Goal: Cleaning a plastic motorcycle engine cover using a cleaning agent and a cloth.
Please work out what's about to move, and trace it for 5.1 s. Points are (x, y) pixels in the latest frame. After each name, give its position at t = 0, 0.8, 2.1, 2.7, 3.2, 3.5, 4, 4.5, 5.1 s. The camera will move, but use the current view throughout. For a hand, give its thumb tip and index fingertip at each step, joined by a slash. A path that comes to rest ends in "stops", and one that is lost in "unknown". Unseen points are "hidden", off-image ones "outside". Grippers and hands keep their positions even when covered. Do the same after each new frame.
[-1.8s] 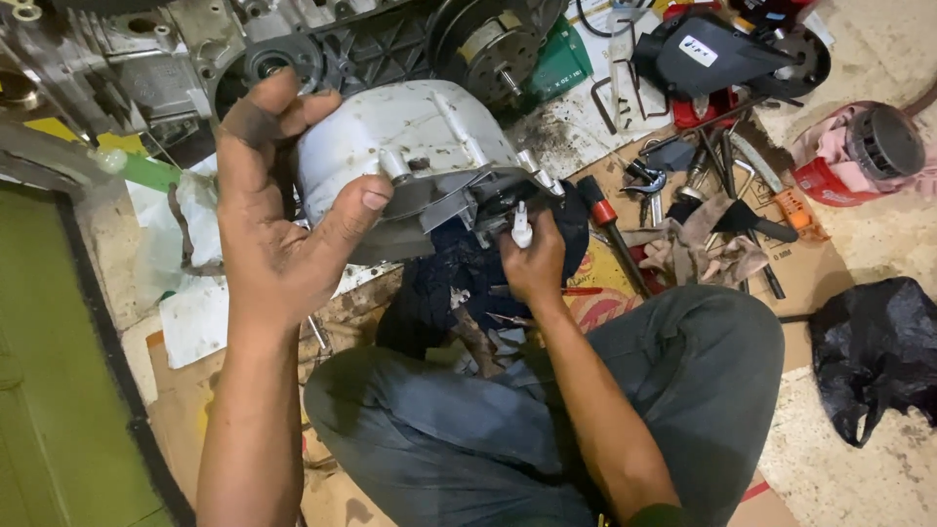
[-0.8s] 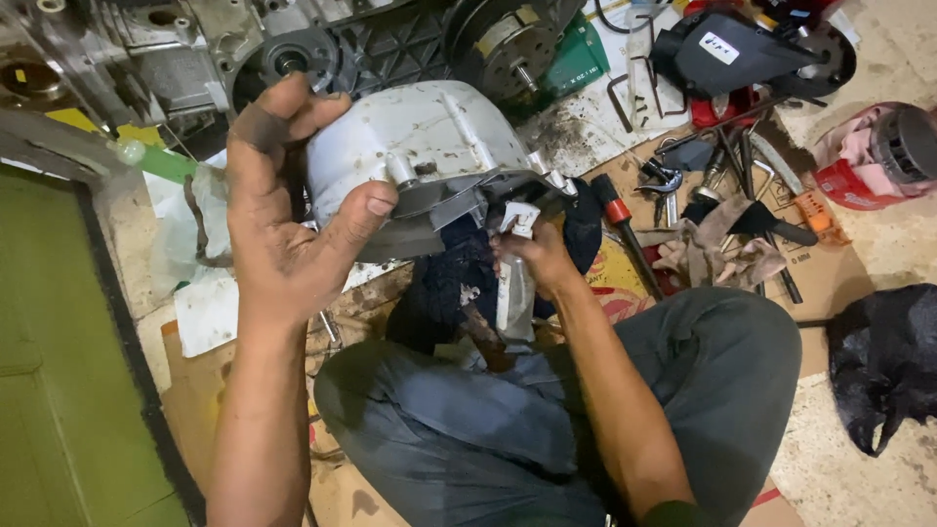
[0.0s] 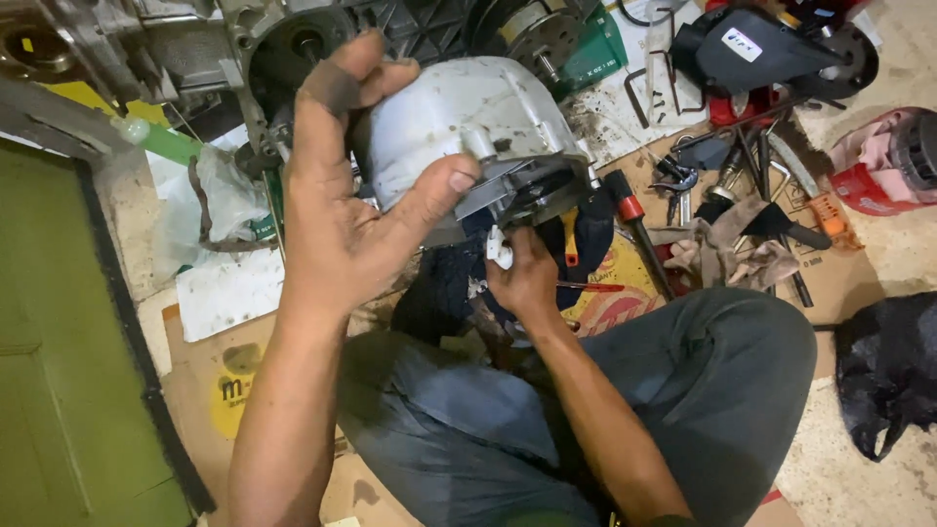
silver engine cover: (471, 143) (500, 138) (511, 142) (504, 142) (502, 142) (497, 140) (479, 131) (471, 138) (471, 144)
small clear spray bottle: (498, 256) (473, 273) (489, 273) (496, 260) (500, 250) (504, 251) (516, 268) (539, 283) (536, 274)
left hand: (461, 171)/(370, 47) (469, 163)/(389, 44) (498, 173)/(410, 42) (488, 170)/(402, 45) (488, 171)/(400, 50) (484, 172)/(400, 50) (454, 147)/(361, 26) (445, 160)/(358, 47) (444, 170)/(355, 55)
right hand: (493, 261)/(508, 236) (454, 247)/(467, 235) (474, 245)/(490, 232) (482, 247)/(496, 233) (483, 236)/(505, 214) (486, 242)/(503, 224) (499, 269)/(513, 237) (580, 216)/(588, 198) (583, 209)/(569, 206)

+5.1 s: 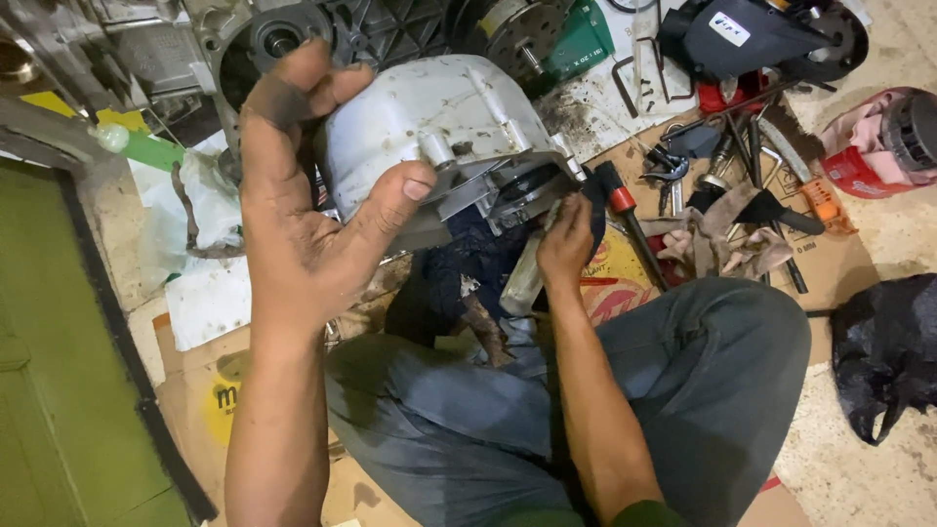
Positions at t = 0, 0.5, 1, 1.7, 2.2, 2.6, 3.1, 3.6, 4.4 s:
silver engine cover: (442, 146) (437, 147) (424, 154) (437, 150) (435, 148) (418, 162) (377, 221) (358, 241) (389, 223)
small clear spray bottle: (527, 271) (534, 269) (520, 281) (512, 284) (520, 295) (512, 300) (512, 307) (514, 312) (531, 264)
left hand: (416, 175)/(312, 57) (413, 176)/(308, 57) (395, 181)/(284, 66) (402, 182)/(300, 65) (428, 175)/(322, 57) (402, 206)/(293, 97) (281, 315)/(180, 225) (229, 350)/(139, 269) (320, 294)/(191, 239)
right hand: (572, 203)/(559, 200) (590, 210)/(582, 196) (562, 213)/(545, 208) (544, 209)/(521, 209) (545, 215)/(535, 213) (531, 220)/(526, 211) (533, 227)/(527, 216) (533, 232)/(526, 238) (588, 204)/(570, 195)

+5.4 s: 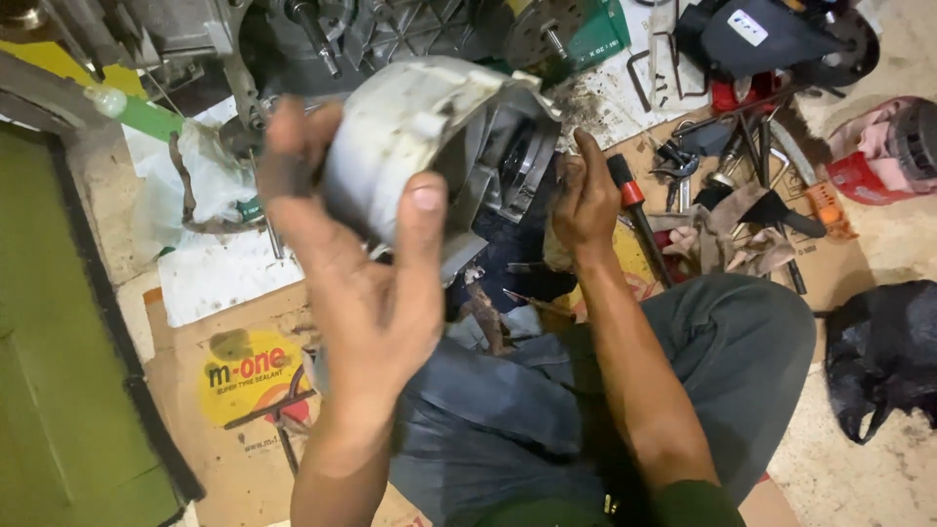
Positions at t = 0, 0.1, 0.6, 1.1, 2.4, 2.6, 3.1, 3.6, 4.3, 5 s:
silver engine cover: (439, 154) (452, 134) (538, 112) (568, 100) (581, 88) (566, 91) (592, 94) (549, 86) (532, 101) (513, 102)
small clear spray bottle: (559, 234) (557, 235) hidden hidden (562, 222) (565, 229) (570, 229) (585, 195) (608, 219) (546, 255)
left hand: (430, 186)/(290, 108) (467, 166)/(335, 81) (590, 154)/(472, 44) (607, 146)/(496, 28) (591, 142)/(509, 43) (599, 145)/(486, 28) (611, 155)/(519, 43) (553, 122)/outside (512, 134)/(404, 7) (500, 141)/(389, 17)
right hand: (576, 167)/(582, 134) (580, 156)/(573, 130) (581, 150)/(598, 114) (572, 153)/(592, 123) (597, 124)/(577, 118) (600, 121)/(579, 104) (570, 166)/(582, 112) (532, 177)/(536, 121) (562, 156)/(572, 129) (509, 253)/(517, 219)

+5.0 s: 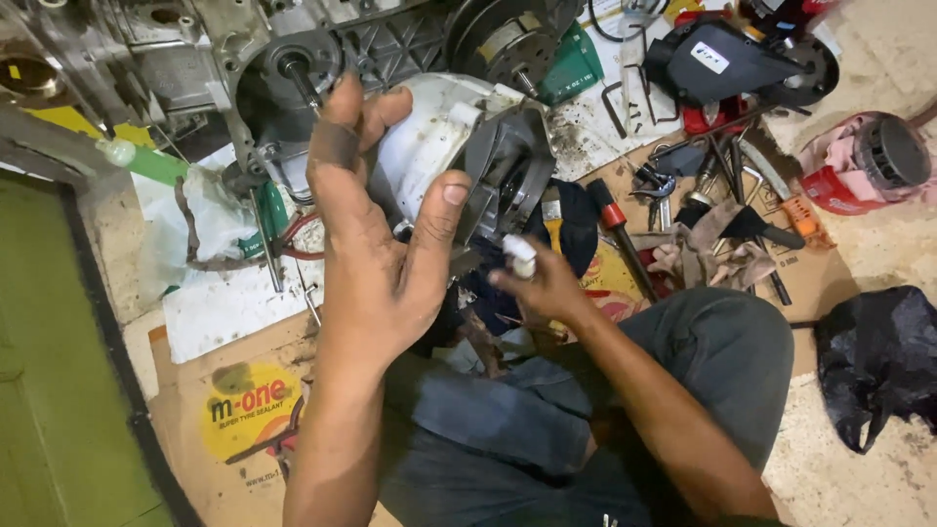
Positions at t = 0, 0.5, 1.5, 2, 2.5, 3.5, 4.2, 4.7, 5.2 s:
silver engine cover: (457, 154) (467, 158) (485, 169) (486, 174) (460, 177) (498, 360) (476, 345) (559, 190) (451, 157)
small clear spray bottle: (527, 278) (545, 211) (561, 226) (607, 178) (601, 132) stops
left hand: (450, 185)/(346, 93) (462, 199)/(366, 104) (495, 213)/(402, 126) (485, 240)/(383, 151) (457, 264)/(358, 172) (436, 501)/(446, 488) unknown
right hand: (493, 278)/(500, 246) (508, 180)/(519, 147) (538, 227)/(561, 203) (604, 124)/(615, 114) (581, 109)/(637, 93) (544, 215)/(563, 231) (594, 198)/(591, 200) outside (498, 130)/(620, 42)

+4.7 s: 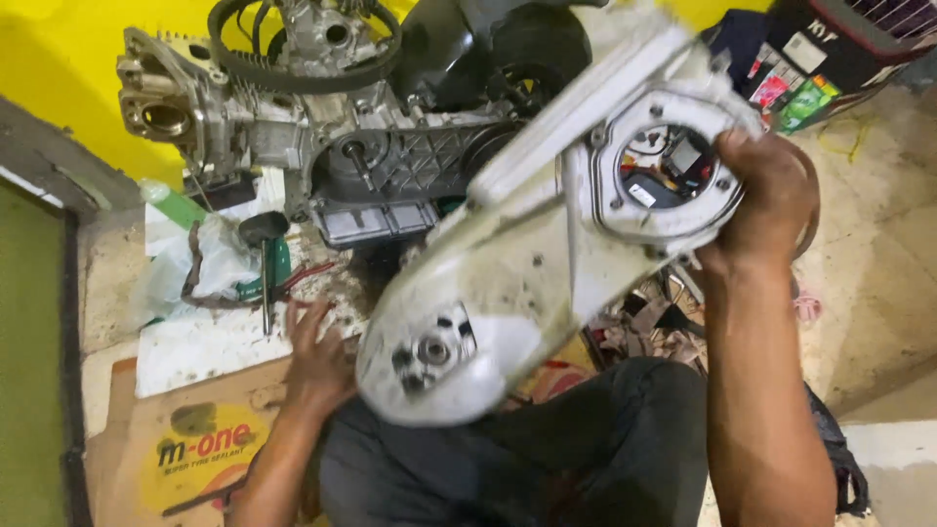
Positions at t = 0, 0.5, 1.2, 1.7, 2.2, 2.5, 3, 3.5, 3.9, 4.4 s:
silver engine cover: (556, 234) (511, 195) (499, 185) (477, 208) (469, 247) (475, 229) (469, 214) (481, 214) (470, 209) (464, 210)
small clear spray bottle: (568, 231) (568, 231) (568, 231) (568, 231) (568, 231) (574, 230) (584, 220) (545, 271) (504, 249) (486, 244)
left hand: (369, 359)/(343, 322) (389, 306)/(362, 269) (514, 251)/(443, 184) (497, 248)/(416, 191) (453, 242)/(419, 189) (444, 213)/(440, 149) (424, 179)/(440, 123) (474, 135)/(472, 118) (461, 123)/(468, 109) (461, 127)/(464, 109)
right hand: (724, 153)/(733, 153) (538, 184)/(601, 151) (477, 228)/(534, 199) (460, 264)/(506, 215) (575, 242)/(605, 214) (559, 245)/(611, 213) (577, 225)/(598, 210) (544, 233)/(549, 187) (520, 196)/(530, 158) (522, 178)/(518, 160)

